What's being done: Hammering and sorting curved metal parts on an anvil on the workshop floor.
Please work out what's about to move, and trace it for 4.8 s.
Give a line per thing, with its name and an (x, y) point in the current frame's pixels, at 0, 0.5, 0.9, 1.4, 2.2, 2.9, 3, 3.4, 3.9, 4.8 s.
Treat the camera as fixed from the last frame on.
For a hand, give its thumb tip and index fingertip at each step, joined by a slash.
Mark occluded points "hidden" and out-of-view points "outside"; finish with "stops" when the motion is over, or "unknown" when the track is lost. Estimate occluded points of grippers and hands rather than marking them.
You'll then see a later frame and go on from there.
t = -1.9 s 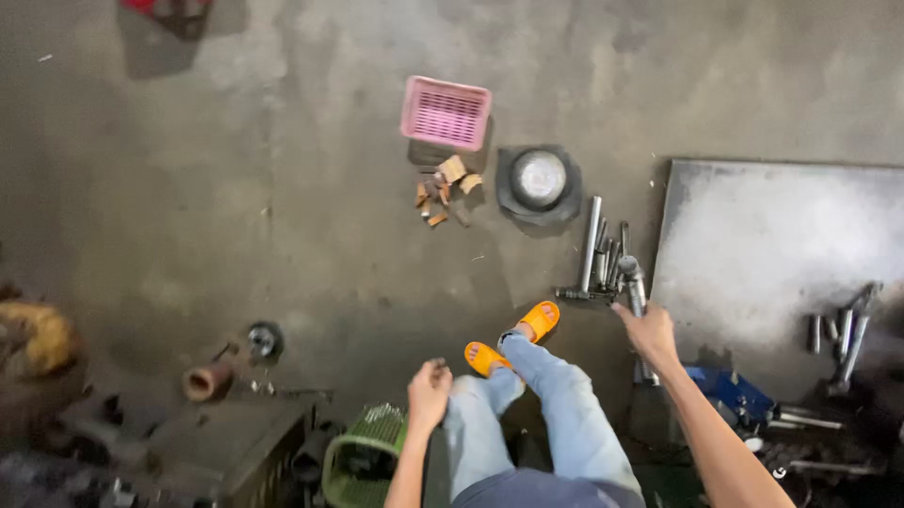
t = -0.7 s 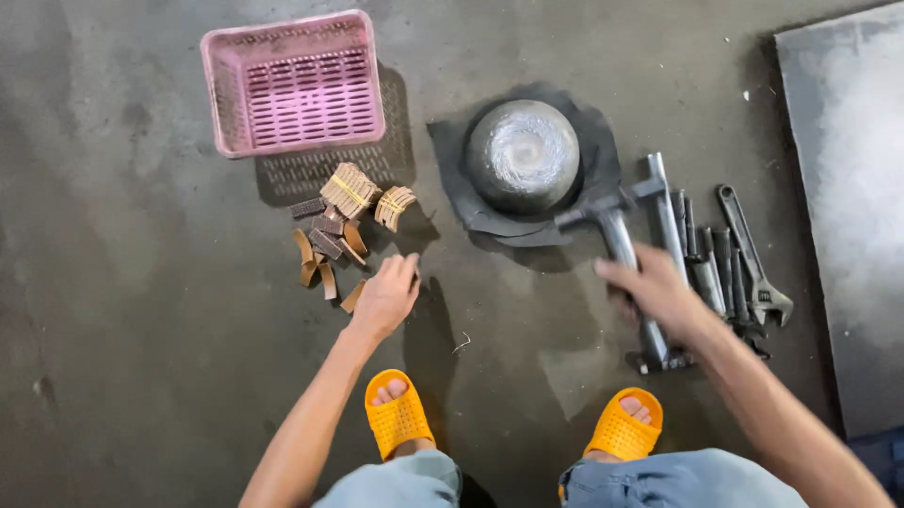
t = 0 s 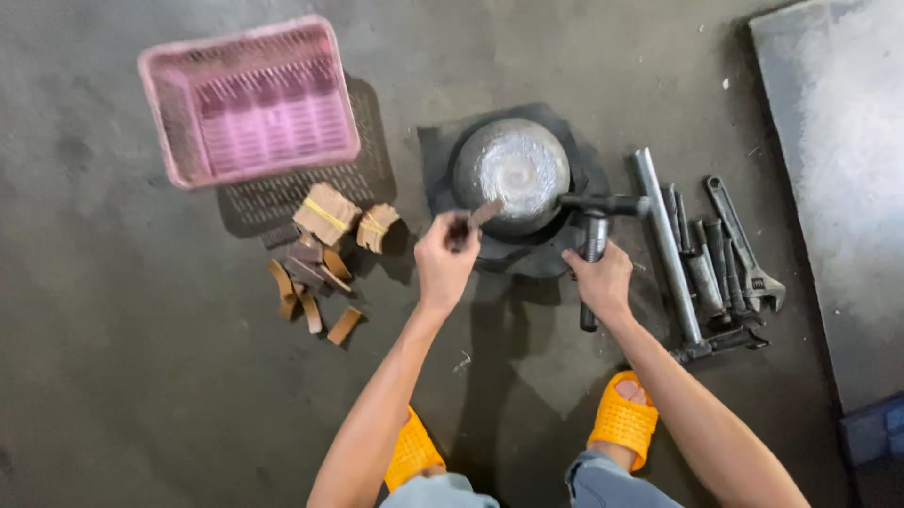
ball-peen hammer: (595, 240) (542, 209) (541, 203) (535, 198) (555, 204) (554, 199) (553, 191) (545, 186) (537, 197) (546, 199)
dark ribbed metal strip: (479, 217) (495, 189) (491, 192) (493, 189) (501, 190) (497, 181) (502, 182) (497, 180) (498, 182) (207, 142)
left hand: (474, 231)/(468, 219) (483, 207)/(474, 191) (487, 207)/(476, 182) (491, 200)/(480, 184) (498, 202)/(485, 187) (495, 199)/(490, 164) (494, 197)/(491, 176) (496, 192)/(489, 175) (495, 197)/(488, 179) (311, 240)/(299, 238)
right hand: (569, 254)/(590, 264) (544, 216)/(548, 186) (539, 215)/(547, 183) (538, 207)/(542, 178) (555, 216)/(559, 183) (558, 210)/(567, 177) (556, 204)/(565, 169) (545, 206)/(550, 172) (541, 203)/(545, 175) (543, 211)/(555, 180)

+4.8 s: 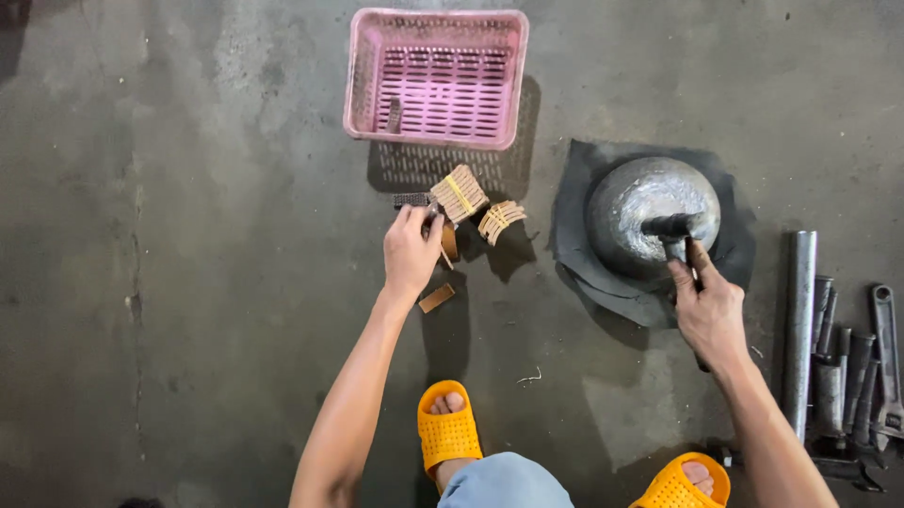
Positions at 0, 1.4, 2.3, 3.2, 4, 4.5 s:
ball-peen hammer: (677, 253) (682, 252) (676, 248) (672, 236) (691, 229) (679, 233)
banded bundle of curved strips: (501, 219) (501, 219) (501, 219) (408, 93) (387, 113) (387, 113)
curved tan metal strip: hidden (410, 212) (443, 110) (484, 102) stops
handful of curved tan strips: (411, 276) (411, 276) (411, 276) (411, 276) (397, 266) (428, 284)
left hand: (442, 220)/(433, 215) (425, 229)/(406, 211) (458, 97)/(424, 85) (408, 100)/(388, 108) (397, 266)/(383, 259) (450, 302)/(433, 263)
right hand: (671, 263)/(691, 238) (677, 260)/(697, 235) (676, 262)/(693, 236) (672, 246)/(683, 226) (683, 235)/(692, 215) (672, 241)/(687, 218)

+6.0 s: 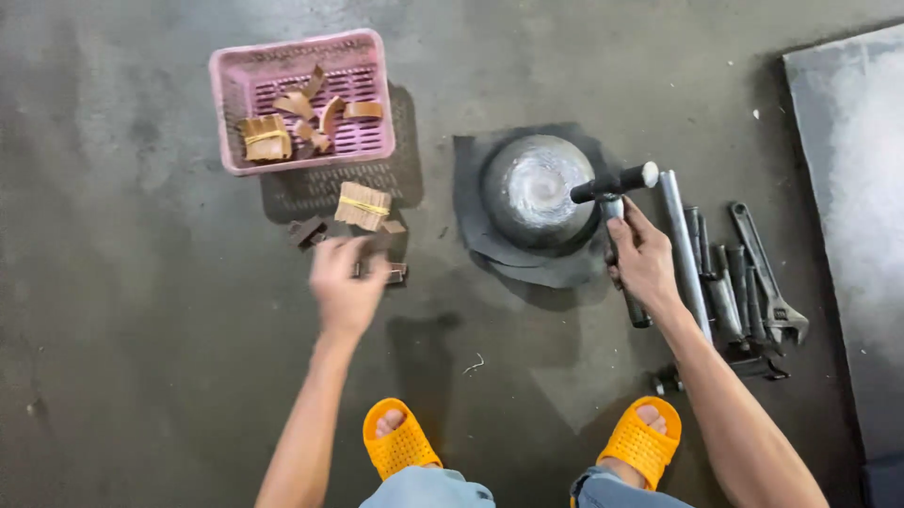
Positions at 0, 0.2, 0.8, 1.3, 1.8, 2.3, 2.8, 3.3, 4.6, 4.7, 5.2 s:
ball-peen hammer: (614, 214) (604, 219) (565, 221) (577, 208) (589, 225) (591, 213) (584, 213) (568, 223) (568, 225) (574, 223) (610, 220)
dark ribbed metal strip: (370, 250) (510, 202) (527, 205) (535, 205) (535, 204) (533, 217) (537, 202) (534, 204) (309, 97) stops
dark ribbed metal strip: (307, 230) (307, 230) (307, 230) (307, 230) (307, 230) (307, 230) (307, 230) (307, 230) (289, 253) (290, 235) (536, 204)
left hand: (377, 256)/(367, 240) (505, 218)/(495, 198) (528, 213)/(519, 199) (528, 219)/(518, 202) (528, 219)/(517, 207) (516, 213)/(532, 197) (528, 215)/(521, 195) (524, 214)/(520, 196) (297, 255)/(290, 243) (289, 245)/(287, 241) (529, 210)/(521, 200)
right hand: (609, 222)/(612, 198) (600, 229)/(613, 199) (567, 232)/(573, 199) (572, 223)/(578, 187) (573, 228)/(578, 200) (587, 225)/(601, 192) (579, 225)/(590, 195) (574, 227)/(577, 198) (564, 237)/(577, 211) (568, 237)/(581, 211) (604, 229)/(615, 201)

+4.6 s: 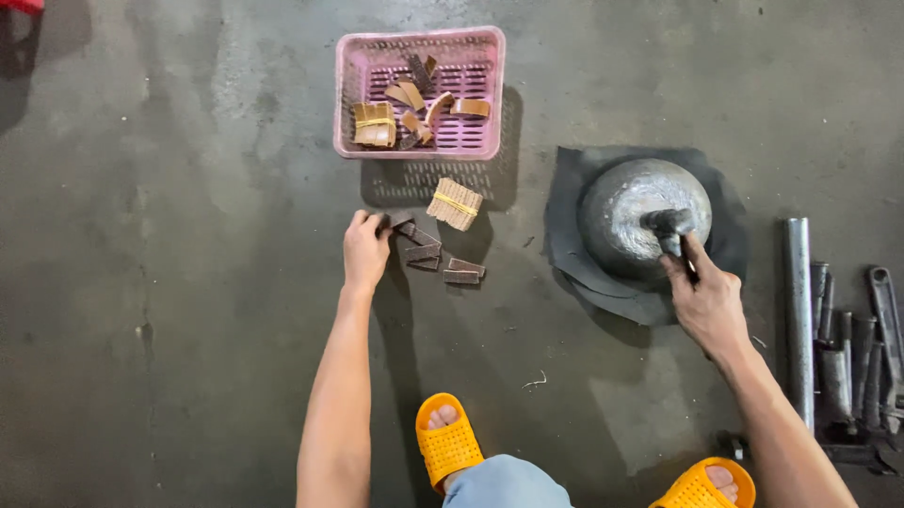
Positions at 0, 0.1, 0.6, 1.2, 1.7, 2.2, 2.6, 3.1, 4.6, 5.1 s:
ball-peen hammer: (674, 248) (681, 248) (726, 251) (683, 243) (699, 247) (702, 248) (694, 247) (686, 251) (716, 245) (674, 245)
dark ribbed metal strip: (384, 224) (389, 208) (642, 221) (633, 226) (636, 223) (637, 239) (639, 224) (631, 224) hidden hidden
dark ribbed metal strip: hidden hidden (418, 221) (418, 221) (418, 221) (418, 221) (418, 221) (418, 221) (648, 211) (635, 225)
left hand: (388, 227)/(384, 215) (385, 217)/(383, 212) (632, 225)/(625, 212) (626, 232)/(623, 215) (622, 237)/(620, 219) (618, 236)/(653, 217) (631, 238)/(632, 216) (630, 229)/(625, 217) (639, 225)/(635, 196) (623, 239)/(623, 220)
right hand: (667, 260)/(686, 235) (672, 260)/(691, 236) (718, 260)/(736, 232) (682, 260)/(694, 225) (690, 251)/(704, 220) (695, 258)/(719, 227) (690, 258)/(712, 227) (676, 261)/(696, 226) (710, 257)/(728, 228) (680, 255)/(691, 217)

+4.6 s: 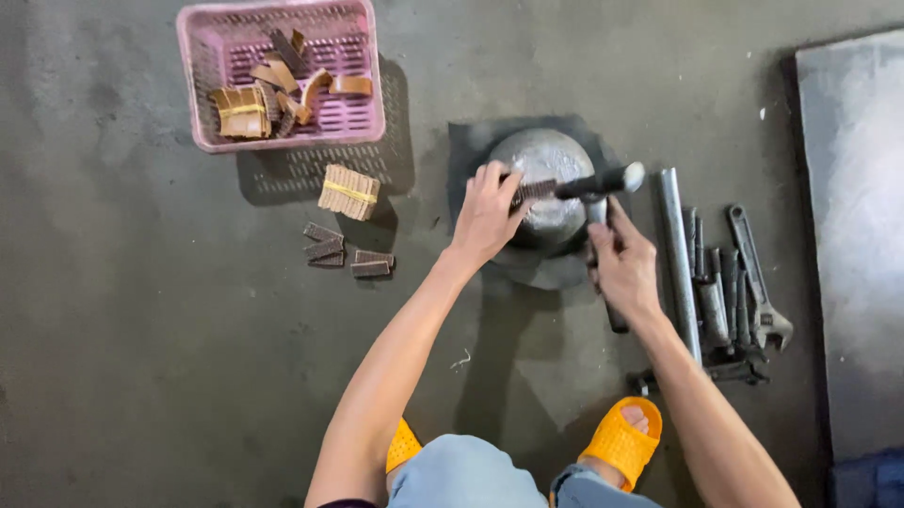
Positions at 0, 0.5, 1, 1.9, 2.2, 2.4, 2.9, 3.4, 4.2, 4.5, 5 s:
ball-peen hammer: (597, 216) (561, 221) (583, 210) (591, 207) (589, 222) (581, 213) (598, 205) (576, 211) (588, 214) (597, 221) (590, 224)
dark ribbed metal strip: (534, 190) (525, 204) (528, 200) (536, 189) (538, 199) (533, 198) (529, 196) (479, 165) (303, 93) stops
dark ribbed metal strip: (323, 248) (323, 248) (323, 248) (323, 248) (323, 248) (323, 248) (323, 248) (323, 248) (327, 253) (335, 229) (540, 203)
left hand: (529, 204)/(521, 175) (517, 219)/(514, 200) (522, 215)/(516, 194) (524, 211)/(547, 187) (521, 213)/(527, 188) (526, 211)/(519, 192) (521, 208)/(517, 194) (475, 179)/(462, 162) (321, 272)/(311, 246) (333, 245)/(333, 232) (534, 208)/(525, 194)
right hand: (594, 228)/(606, 198) (568, 230)/(572, 192) (579, 231)/(586, 200) (587, 219)/(603, 188) (587, 232)/(604, 201) (581, 226)/(596, 192) (585, 219)/(596, 182) (574, 225)/(587, 194) (585, 219)/(584, 193) (597, 224)/(598, 200) (587, 238)/(603, 204)

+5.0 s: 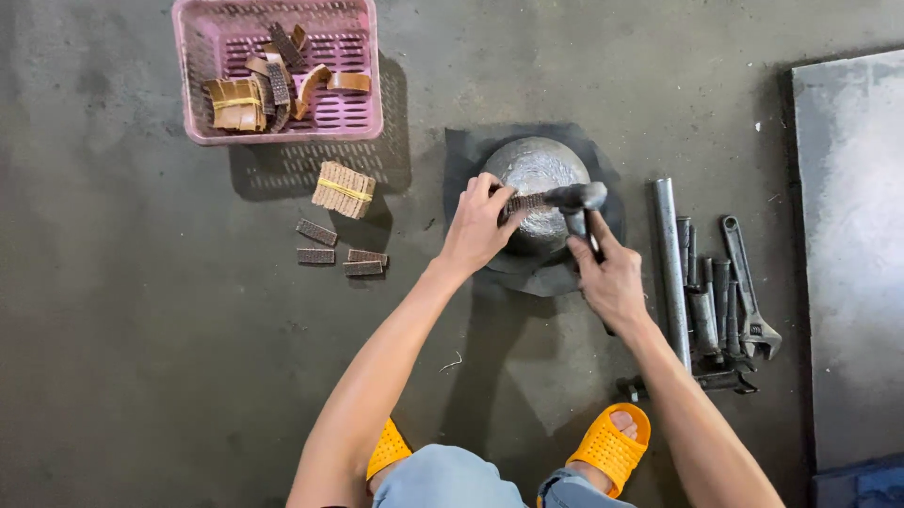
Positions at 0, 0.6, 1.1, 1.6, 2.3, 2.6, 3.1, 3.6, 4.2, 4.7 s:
ball-peen hammer: (578, 226) (571, 214) (584, 221) (591, 216) (553, 227) (571, 218) (573, 224) (582, 219) (572, 220) (587, 208)
dark ribbed metal strip: (527, 202) (527, 201) (523, 199) (531, 195) (519, 205) (471, 150) (276, 59) hidden hidden hidden
dark ribbed metal strip: (316, 233) (316, 233) (316, 233) (316, 233) (316, 233) (316, 233) (316, 233) (378, 247) (529, 205) (531, 198)
left hand: (519, 208)/(511, 192) (519, 214)/(512, 196) (513, 220)/(509, 200) (515, 211)/(544, 188) (516, 215)/(513, 196) (473, 169)/(458, 155) (260, 237)/(257, 220) (370, 255)/(368, 244) (523, 219)/(518, 203) (523, 214)/(518, 196)
right hand: (574, 241)/(591, 205) (569, 232)/(580, 188) (578, 232)/(584, 213) (587, 229)/(607, 193) (551, 243)/(561, 199) (573, 239)/(579, 195) (570, 238)/(584, 204) (578, 228)/(587, 200) (570, 233)/(586, 195) (581, 231)/(592, 203)

